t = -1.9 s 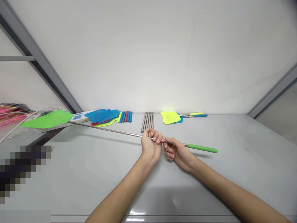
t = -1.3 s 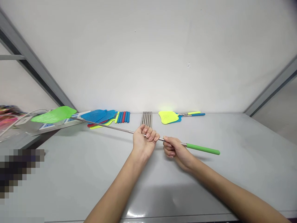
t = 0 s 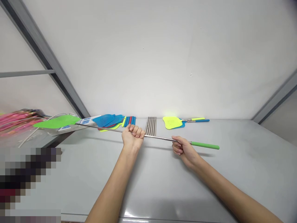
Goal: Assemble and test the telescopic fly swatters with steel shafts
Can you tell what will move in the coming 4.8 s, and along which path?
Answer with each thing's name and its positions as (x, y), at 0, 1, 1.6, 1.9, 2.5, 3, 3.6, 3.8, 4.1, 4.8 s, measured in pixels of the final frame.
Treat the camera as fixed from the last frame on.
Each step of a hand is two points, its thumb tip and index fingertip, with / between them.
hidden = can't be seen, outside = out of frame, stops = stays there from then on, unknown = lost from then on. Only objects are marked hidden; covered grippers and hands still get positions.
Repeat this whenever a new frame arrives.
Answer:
green telescopic fly swatter: (131, 133) (131, 132) (139, 134) (141, 137) (138, 135) (129, 133) (131, 133) stops
left hand: (133, 124)/(131, 131) (127, 123)/(124, 130) (147, 127)/(147, 132) (158, 131)/(158, 138) (161, 130)/(161, 139) (151, 127)/(153, 138) (144, 125)/(145, 135) (144, 126)/(145, 134) (141, 125)/(142, 133) (138, 125)/(138, 133)
right hand: (174, 136)/(181, 144) (175, 136)/(183, 144) (173, 136)/(179, 147) (171, 141)/(176, 152) (174, 142)/(179, 154) (170, 140)/(176, 151) (172, 139)/(180, 148) stops

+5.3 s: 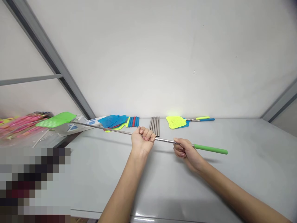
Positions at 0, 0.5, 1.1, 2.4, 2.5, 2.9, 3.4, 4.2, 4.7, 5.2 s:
green telescopic fly swatter: (135, 135) (135, 135) (130, 134) (128, 133) (128, 133) (128, 133) (129, 132) (129, 131) (127, 131) (126, 131)
left hand: (143, 127)/(141, 134) (143, 128)/(140, 133) (140, 128)/(136, 133) (141, 125)/(139, 131) (141, 125)/(139, 131) (141, 125)/(139, 131) (141, 126)/(140, 132) (142, 122)/(146, 131) (149, 125)/(153, 131) (152, 126)/(154, 132)
right hand: (175, 139)/(185, 148) (175, 140)/(184, 149) (177, 138)/(187, 148) (178, 138)/(186, 148) (178, 138)/(186, 148) (178, 138)/(186, 149) (178, 137)/(186, 148) (182, 135)/(190, 148) (181, 135)/(189, 147) (180, 137)/(187, 149)

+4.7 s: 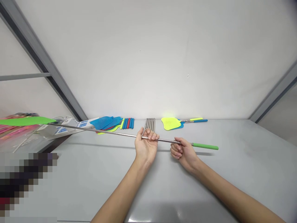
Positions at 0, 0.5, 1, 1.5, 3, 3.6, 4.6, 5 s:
left hand: (144, 128)/(147, 134) (146, 129)/(148, 135) (149, 129)/(149, 135) (149, 129)/(150, 135) (149, 128)/(148, 133) (145, 127)/(145, 136) (135, 124)/(134, 135) (137, 125)/(137, 135)

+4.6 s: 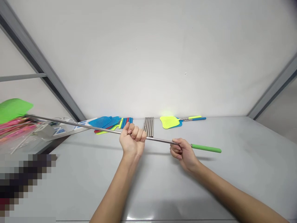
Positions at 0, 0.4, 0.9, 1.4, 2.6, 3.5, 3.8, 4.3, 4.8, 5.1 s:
green telescopic fly swatter: (116, 132) (117, 133) (119, 134) (117, 133) (121, 135) (123, 135) (124, 136) (127, 136) (130, 128) (145, 129)
left hand: (132, 124)/(131, 134) (134, 125)/(134, 135) (135, 125)/(136, 135) (136, 125)/(136, 135) (145, 128)/(145, 138) (146, 127)/(146, 138) (146, 128)/(146, 138) (148, 128)/(148, 138) (151, 127)/(150, 127) (136, 124)/(138, 124)
right hand: (173, 140)/(181, 149) (175, 140)/(182, 149) (173, 140)/(179, 152) (172, 138)/(178, 152) (173, 136)/(172, 152) (173, 135)/(172, 152) (172, 135)/(172, 152) (168, 141)/(169, 153) (170, 138)/(167, 151) (180, 135)/(180, 148)

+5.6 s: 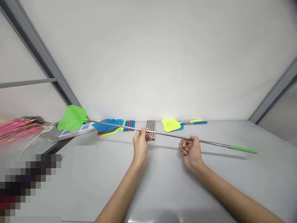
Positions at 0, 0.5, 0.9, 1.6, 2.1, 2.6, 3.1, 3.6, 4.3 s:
green telescopic fly swatter: (155, 133) (179, 138) (196, 150) (193, 144) (204, 150) (199, 148) (198, 147) (204, 150) (205, 149)
left hand: (146, 127)/(148, 130) (163, 133)/(165, 136) (165, 136)/(169, 140) (143, 128)/(144, 127) (159, 136)/(159, 136) (156, 142)/(158, 140) (162, 142)/(169, 138) (166, 144)/(176, 139) (167, 146)/(174, 140)
right hand: (190, 136)/(188, 147) (182, 135)/(180, 146) (175, 138)/(176, 151) (175, 137)/(174, 144) (176, 136)/(175, 143) (170, 141)/(169, 152) (173, 139)/(173, 155) (172, 141)/(170, 159) (169, 143)/(168, 158)

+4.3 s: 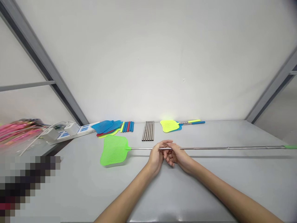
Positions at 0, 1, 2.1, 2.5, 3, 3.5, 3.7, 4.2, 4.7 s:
green telescopic fly swatter: (202, 148) (216, 152) (215, 150) (216, 149) (213, 150) (213, 150) (212, 148) (212, 145) (211, 145)
left hand: (165, 146)/(172, 140) (135, 138)/(137, 136) (131, 141)/(140, 139) (131, 141)/(140, 139) (131, 143)/(140, 142) (131, 143)/(141, 143) (132, 143)/(142, 142) (135, 143)/(144, 142) (135, 144)/(144, 143)
right hand: (167, 143)/(166, 157) (169, 142)/(167, 156) (170, 142)/(167, 156) (170, 143)/(167, 157) (170, 144)/(167, 157) (170, 144)/(168, 157) (170, 143)/(168, 155) (172, 142)/(167, 152) (172, 142)/(163, 150)

